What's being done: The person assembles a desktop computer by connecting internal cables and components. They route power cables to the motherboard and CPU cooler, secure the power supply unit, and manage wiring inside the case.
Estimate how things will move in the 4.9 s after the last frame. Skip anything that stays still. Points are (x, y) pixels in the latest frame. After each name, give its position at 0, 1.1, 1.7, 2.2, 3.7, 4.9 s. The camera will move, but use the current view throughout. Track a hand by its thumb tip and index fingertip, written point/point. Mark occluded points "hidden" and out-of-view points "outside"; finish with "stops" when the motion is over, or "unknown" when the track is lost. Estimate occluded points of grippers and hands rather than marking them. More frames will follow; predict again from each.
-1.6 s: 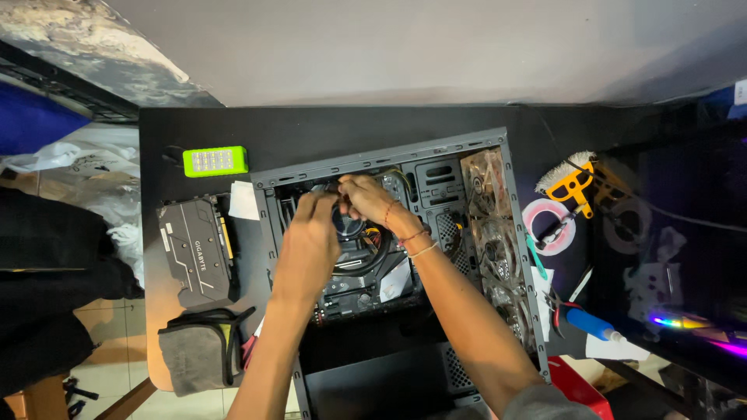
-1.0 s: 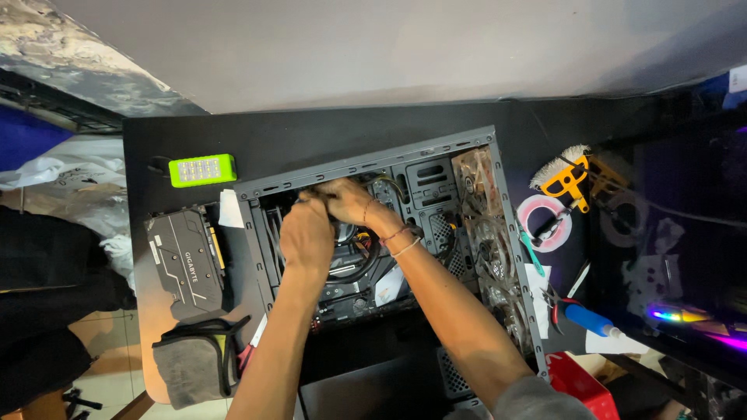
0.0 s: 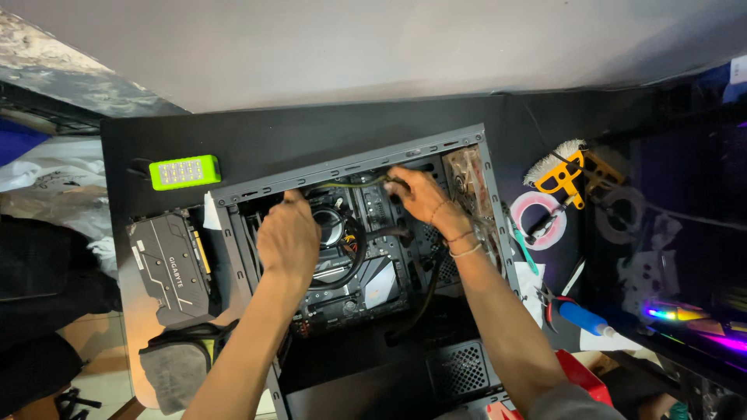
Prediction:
black and yellow power cable: (385, 178) (395, 175) (403, 191) (391, 186) (397, 185) (396, 181)
left hand: (304, 219)/(289, 212) (481, 324)/(462, 306) (482, 336)/(462, 334) (446, 320)/(437, 316) (334, 243)/(303, 204) (323, 215)/(291, 212)
right hand: (390, 197)/(388, 196) (397, 185)/(400, 189) (416, 196)/(420, 204) (382, 187)/(398, 206) (388, 189)/(392, 197) (385, 186)/(390, 188)

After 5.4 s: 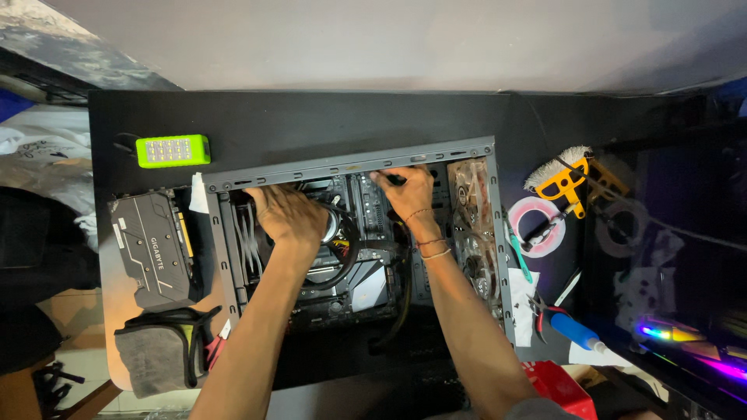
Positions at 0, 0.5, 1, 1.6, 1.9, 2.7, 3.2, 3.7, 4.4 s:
black and yellow power cable: (392, 178) (393, 175) (395, 172) (392, 175) (388, 174) (395, 178) (402, 180) (417, 205) (404, 210)
left hand: (302, 205)/(279, 198) (296, 215)/(280, 201) (307, 218)/(285, 196) (425, 355)/(426, 350) (420, 351)/(412, 354) (409, 329)/(405, 329) (407, 326)/(403, 324) (405, 326)/(402, 326) (297, 284)/(296, 275)
right hand: (374, 183)/(382, 177) (381, 180)/(386, 182) (384, 177)/(391, 182) (380, 174)/(389, 183) (377, 173)/(392, 178) (385, 182)/(387, 175) (388, 180)/(397, 177) (412, 188)/(417, 193) (421, 227)/(406, 209)

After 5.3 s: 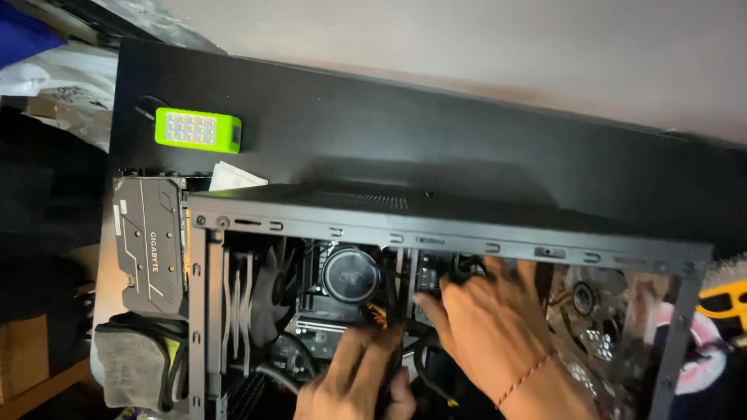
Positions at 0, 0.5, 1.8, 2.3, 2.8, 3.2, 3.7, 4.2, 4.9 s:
black and yellow power cable: (461, 271) (459, 280) (454, 289) stops
thin black fan cable: (394, 297) (388, 300) (355, 303) (348, 302) (340, 327) (348, 327) (353, 327) stops
left hand: (399, 379)/(400, 333) (398, 373)/(403, 355) (347, 317)/(349, 299) (361, 317)/(352, 307) (320, 314)/(327, 338) (329, 328)/(333, 333) (380, 334)/(340, 338) (352, 328)/(338, 333) (339, 331)/(338, 330)
right hand: (421, 308)/(459, 319) (427, 325)/(462, 322) (434, 336)/(461, 324) (435, 334)/(464, 329) (436, 346)/(463, 330) (436, 339)/(462, 322) (443, 345)/(472, 333) (440, 338)/(467, 327) (448, 344)/(462, 321)

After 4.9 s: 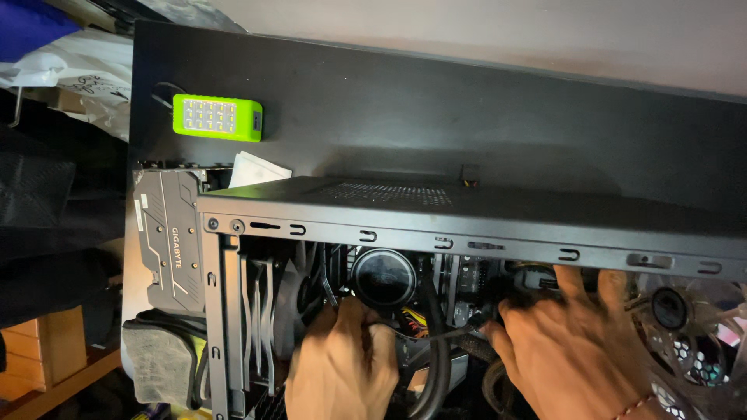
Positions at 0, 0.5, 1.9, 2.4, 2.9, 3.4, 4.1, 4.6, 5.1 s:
open black computer case: (473, 334) (470, 334) (431, 352) (438, 385) stops
black and yellow power cable: (500, 289) (500, 290) (528, 292) (528, 379) (502, 365) (501, 349) (484, 326) (480, 341) (466, 330)
thin black fan cable: (393, 330) (394, 330) (401, 325) (403, 323) (403, 321) (403, 324) (377, 297) (389, 258) (389, 258)
left hand: (373, 338)/(371, 337) (376, 335)/(374, 337) (381, 334)/(365, 339) (383, 327)/(370, 338) (383, 328)/(368, 334) (384, 330)/(368, 336) (383, 332)/(365, 299) (435, 370)/(439, 332) (414, 337)/(416, 313)
right hand: (494, 353)/(510, 326) (492, 349)/(520, 348) (609, 376)/(572, 375) (551, 407)/(494, 394) (511, 372)/(482, 358) (517, 346)/(495, 356) (498, 335)/(484, 325) (474, 362)/(469, 348) (494, 336)/(484, 337)

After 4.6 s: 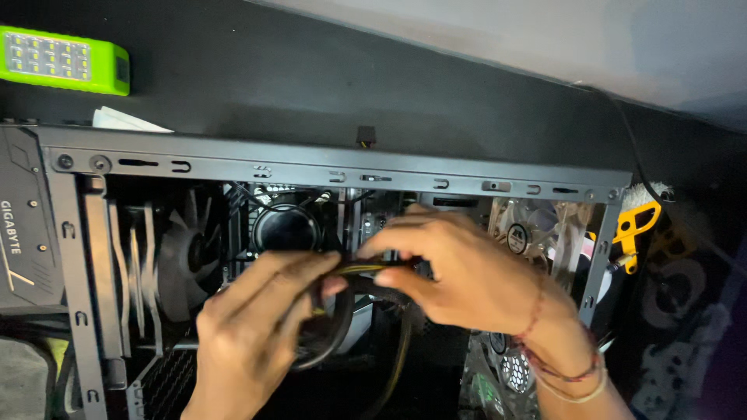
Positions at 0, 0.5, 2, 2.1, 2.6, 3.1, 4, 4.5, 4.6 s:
black and yellow power cable: (373, 267) (363, 262) (366, 263) (367, 262) (370, 243) (370, 258) (368, 258) (350, 243) (346, 241)
left hand: (334, 296)/(336, 261) (314, 272)/(316, 254) (316, 273)/(320, 281) (314, 272)/(322, 277) (291, 270)/(304, 251) (309, 282)/(323, 266) (297, 287)/(321, 263) (297, 286)/(329, 265) (293, 286)/(329, 253)
right hand: (370, 287)/(366, 280) (386, 263)/(378, 268) (402, 248)/(389, 246) (401, 249)/(386, 249) (403, 249)/(395, 238) (414, 286)/(416, 277) (414, 287)/(416, 281) (355, 213)/(405, 227) (336, 211)/(395, 207)

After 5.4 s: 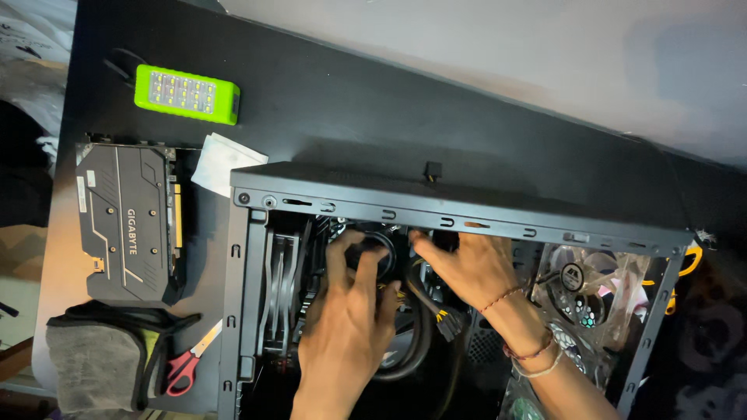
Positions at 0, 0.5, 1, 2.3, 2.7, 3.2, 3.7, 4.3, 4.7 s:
black and yellow power cable: (418, 266) (413, 268) (408, 268) (406, 270) (416, 262) (457, 244) (431, 238) (399, 232) (379, 228)
left hand: (397, 293)/(387, 264) (395, 295)/(364, 237) (394, 291)/(364, 236) (382, 273)/(377, 285) (394, 277)/(388, 276) (386, 274)/(378, 280) (386, 276)/(383, 268) (384, 278)/(380, 263) (364, 260)/(349, 224)
right hand: (413, 244)/(470, 265) (414, 242)/(440, 260) (416, 244)/(430, 242) (413, 252)/(465, 276) (429, 272)/(427, 262) (459, 235)/(463, 243) (439, 232)/(421, 241) (370, 218)/(375, 227) (395, 242)/(395, 253)

